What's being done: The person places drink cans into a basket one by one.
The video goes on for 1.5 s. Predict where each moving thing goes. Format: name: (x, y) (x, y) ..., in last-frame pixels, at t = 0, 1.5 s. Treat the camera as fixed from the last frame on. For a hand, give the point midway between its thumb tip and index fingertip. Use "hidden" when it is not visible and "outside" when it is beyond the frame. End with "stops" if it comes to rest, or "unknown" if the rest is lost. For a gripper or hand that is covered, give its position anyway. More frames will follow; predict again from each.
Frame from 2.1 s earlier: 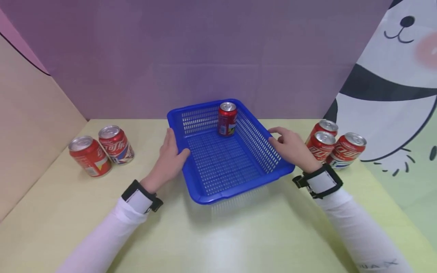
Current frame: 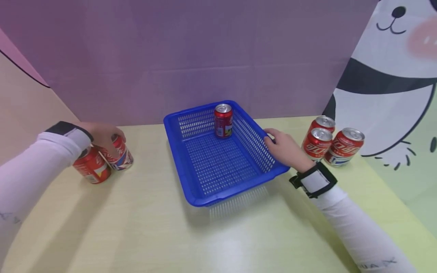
red cola can with blue and white print: (117, 152) (184, 105)
left hand: (125, 150) (186, 104)

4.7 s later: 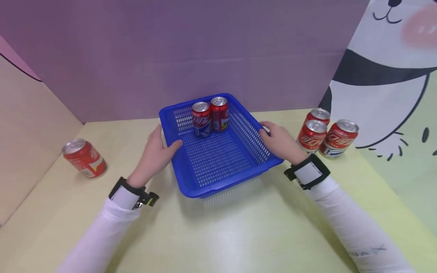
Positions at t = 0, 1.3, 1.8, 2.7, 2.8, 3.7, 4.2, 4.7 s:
red cola can with blue and white print: (311, 136) (311, 136) (306, 142) (305, 141) (305, 141) (299, 129) (267, 108) (224, 121)
right hand: (260, 126) (275, 114) (301, 126) (305, 132) (304, 132) (303, 122) (269, 104) (223, 116)

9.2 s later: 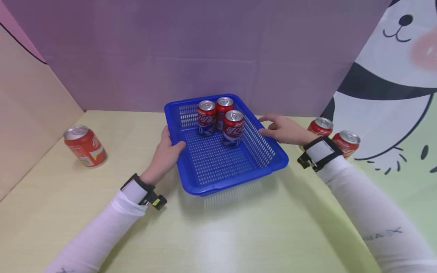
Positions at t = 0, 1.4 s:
left hand: (179, 132) (113, 104)

